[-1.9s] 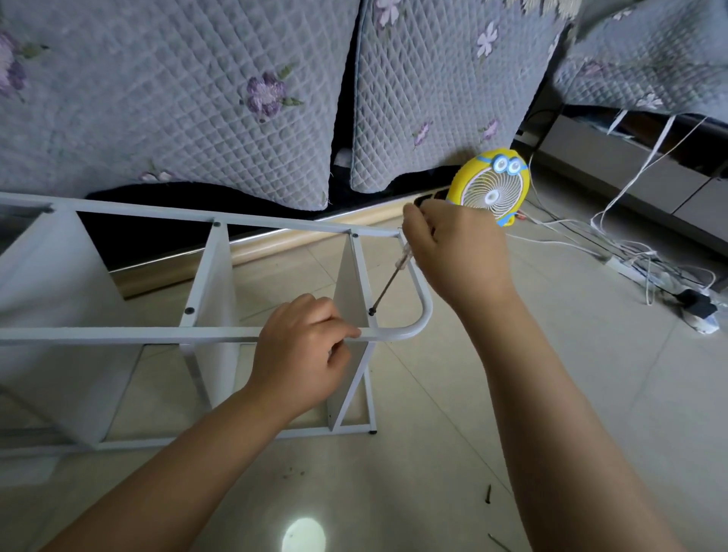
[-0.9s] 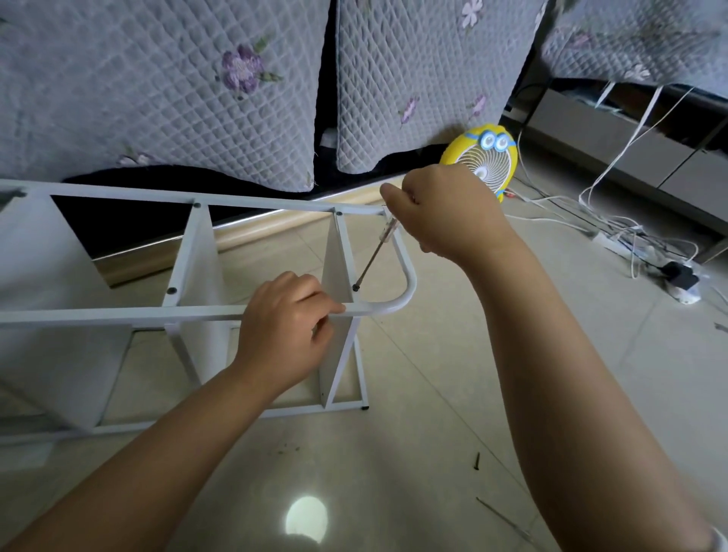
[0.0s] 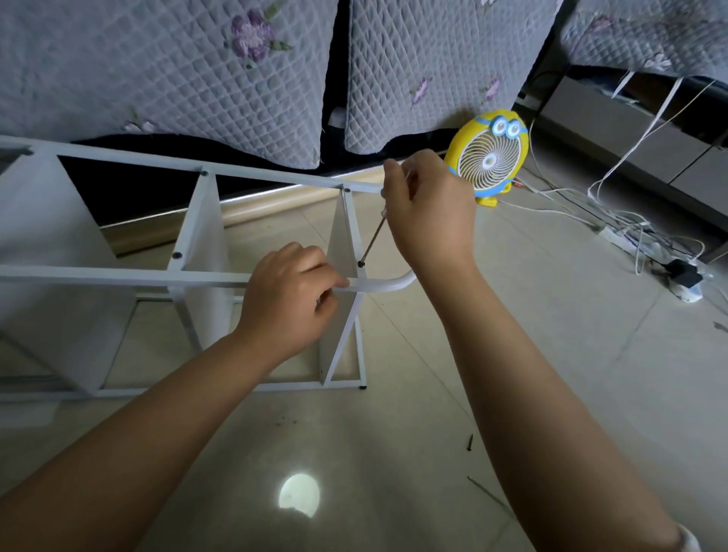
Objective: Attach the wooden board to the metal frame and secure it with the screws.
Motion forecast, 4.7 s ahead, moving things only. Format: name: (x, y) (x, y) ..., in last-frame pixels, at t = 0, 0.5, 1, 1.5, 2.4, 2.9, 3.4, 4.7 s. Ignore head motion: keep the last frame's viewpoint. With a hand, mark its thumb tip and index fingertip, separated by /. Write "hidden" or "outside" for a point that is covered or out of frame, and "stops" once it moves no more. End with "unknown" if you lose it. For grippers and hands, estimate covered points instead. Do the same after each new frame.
clear-handled screwdriver: (384, 216) (386, 214) (387, 207) (393, 212) (386, 209) (385, 215) (388, 209) (469, 359)
left hand: (328, 281)/(339, 288) (324, 281)/(337, 287) (327, 278)/(337, 287) (323, 280)/(335, 288) (326, 279)/(336, 287) (326, 279)/(338, 287) (329, 278)/(339, 287) (331, 313)/(351, 267)
right hand: (388, 158)/(391, 178) (405, 167)/(383, 169) (396, 148)/(424, 183) (409, 182)/(390, 183) (388, 159)/(397, 191) (400, 185)/(381, 191) (389, 169)/(381, 179) (482, 368)/(479, 373)

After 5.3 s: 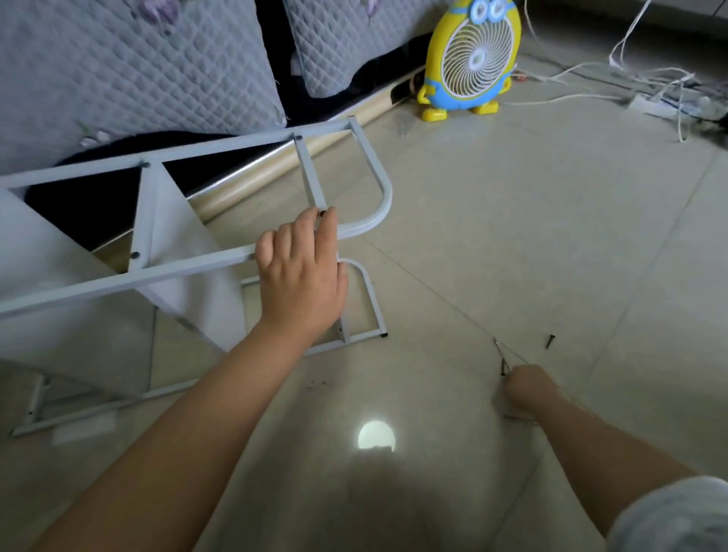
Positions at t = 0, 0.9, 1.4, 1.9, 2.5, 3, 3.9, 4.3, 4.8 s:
white metal shelf rack with boards: (188, 262) (138, 290) (193, 393) (230, 397) (222, 395) (217, 346) (216, 361) (224, 307) (225, 275)
clear-handled screwdriver: (514, 356) (509, 370) (506, 379) stops
left hand: (330, 263)/(321, 212) (226, 282)/(187, 290) (268, 245)/(235, 250) (274, 261)/(278, 251) (236, 369)/(219, 331) (249, 315)/(229, 272) (313, 260)/(300, 260) (307, 196)/(302, 164) (325, 284)/(266, 306)
right hand: (512, 378)/(515, 379) (302, 267)/(320, 241) (336, 239)/(369, 248) (372, 263)/(377, 250) (377, 369)/(373, 356) (355, 281)/(360, 252) (372, 276)/(387, 261) (379, 194)/(383, 193) (388, 184)/(401, 171)

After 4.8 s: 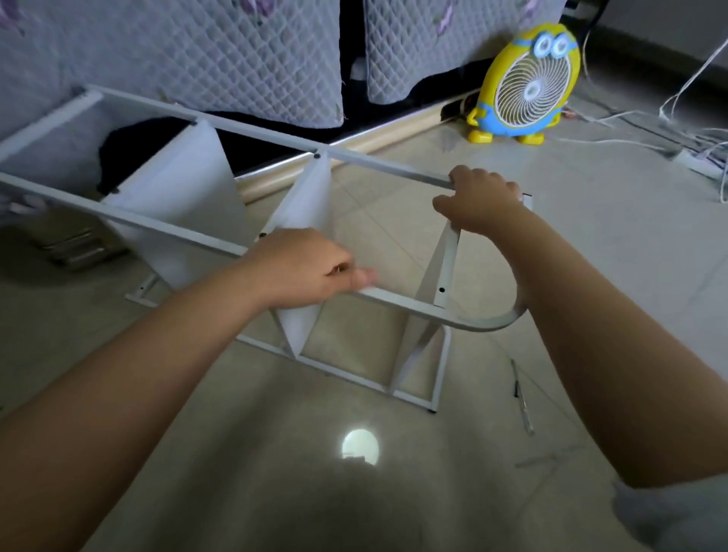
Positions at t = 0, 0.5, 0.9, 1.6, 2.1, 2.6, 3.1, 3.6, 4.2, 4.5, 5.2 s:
white metal shelf rack with boards: (284, 250) (285, 261) (309, 269) (324, 269) (322, 268) (326, 263) (333, 262) (321, 267) (301, 265) stops
black screw: (516, 389) (516, 389) (516, 389) (516, 389) (516, 389) (516, 389) (543, 323) (591, 207) (478, 231) (473, 236) (468, 238)
left hand: (383, 272)/(323, 284) (417, 276)/(365, 292) (453, 267)/(443, 276) (446, 254)/(445, 251) (440, 275)/(437, 262) (442, 253)/(437, 244) (446, 269)/(441, 267) (448, 264)/(433, 278) (448, 268)/(433, 282) (446, 268)/(432, 283) (443, 272)/(426, 289)
right hand: (444, 193)/(457, 184) (475, 226)/(455, 230) (501, 218)/(476, 219) (560, 419)/(567, 427) (523, 410)/(529, 408) (533, 406)/(532, 407) (520, 383)/(517, 382) (564, 207)/(548, 187) (489, 232)/(469, 233) (486, 231)/(471, 238) (459, 220)/(456, 220)

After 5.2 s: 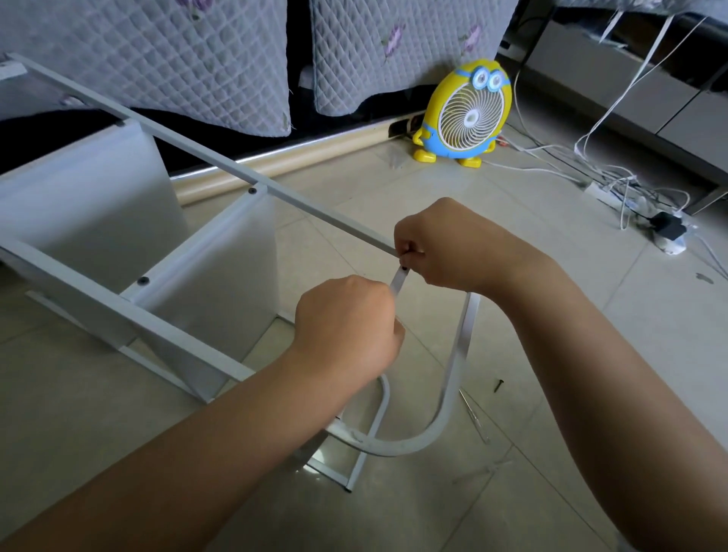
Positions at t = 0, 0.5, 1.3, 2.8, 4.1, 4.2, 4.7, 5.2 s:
white metal shelf rack with boards: (222, 290) (216, 292) (215, 293) (222, 295) (247, 300) (246, 298) (285, 305) (287, 302)
left hand: (382, 297)/(363, 317) (387, 292)/(372, 312) (386, 295)/(370, 314) (387, 293)/(371, 315) (390, 299)/(370, 326) (387, 299)/(366, 323) (479, 324)/(430, 304) (492, 333)/(424, 320)
right hand: (399, 243)/(397, 242) (397, 250)/(391, 252) (393, 252)/(401, 239) (404, 265)/(419, 266) (393, 247)/(421, 275) (411, 251)/(445, 271) (488, 393)/(492, 398) (470, 406)/(470, 400)

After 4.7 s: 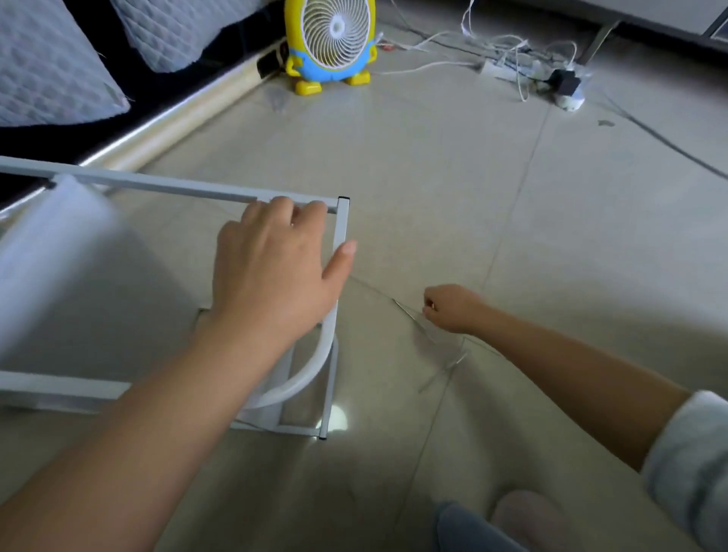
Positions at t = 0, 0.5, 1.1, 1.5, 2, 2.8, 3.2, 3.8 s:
white metal shelf rack with boards: (114, 302) (105, 298) (112, 299) (72, 294) (53, 307) (50, 289) (50, 298) (42, 299)
clear-handled screwdriver: (416, 322) (416, 322) (420, 314) (419, 238) (292, 143) (274, 142) (234, 145) (253, 99)
left hand: (344, 243)/(303, 242) (353, 248)/(309, 260) (350, 250)/(310, 273) (325, 218)/(312, 241) (244, 246)/(232, 262) (253, 229)/(238, 249) (246, 230)/(227, 237) (246, 225)/(222, 245)
right hand: (423, 303)/(430, 306) (417, 321)/(418, 314) (406, 307)/(399, 297) (411, 229)/(390, 217) (312, 154)/(304, 143) (332, 154)/(315, 177) (289, 159)/(274, 150) (303, 91)/(279, 94)

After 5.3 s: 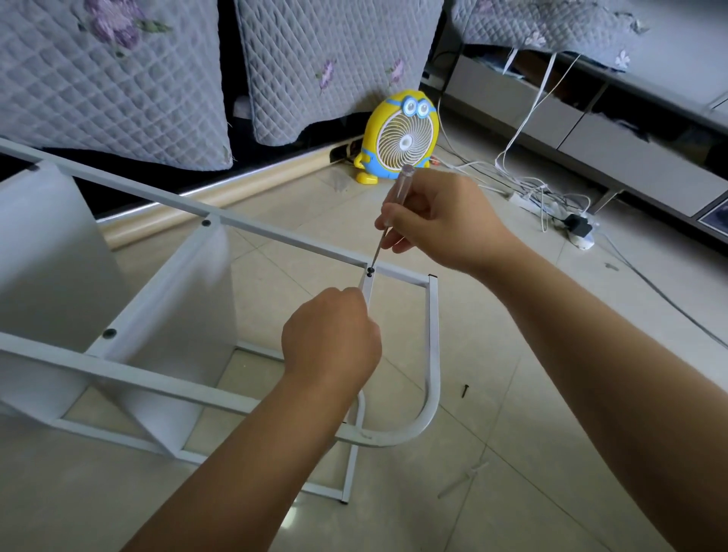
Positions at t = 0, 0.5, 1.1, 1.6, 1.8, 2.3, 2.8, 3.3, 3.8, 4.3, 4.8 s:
clear-handled screwdriver: (390, 216) (396, 218) (396, 216) (396, 221) (396, 219) (401, 227) (385, 223) (393, 234) (408, 234) (392, 230) (382, 247)
left hand: (361, 297)/(354, 309) (366, 298)/(353, 314) (365, 300)/(351, 316) (358, 304)/(350, 326) (357, 303)/(345, 328) (360, 304)/(347, 327) (363, 306)/(350, 323) (360, 309)/(347, 333) (360, 307)/(349, 331) (365, 307)/(350, 322) (360, 310)/(347, 331)
right hand: (387, 207)/(384, 211) (395, 190)/(399, 196) (393, 170)/(383, 177) (386, 186)/(411, 203) (386, 165)/(429, 188) (411, 203)/(400, 201) (364, 168)/(388, 173) (382, 193)/(431, 218) (398, 198)/(403, 202) (380, 204)/(402, 223) (367, 200)/(386, 197)

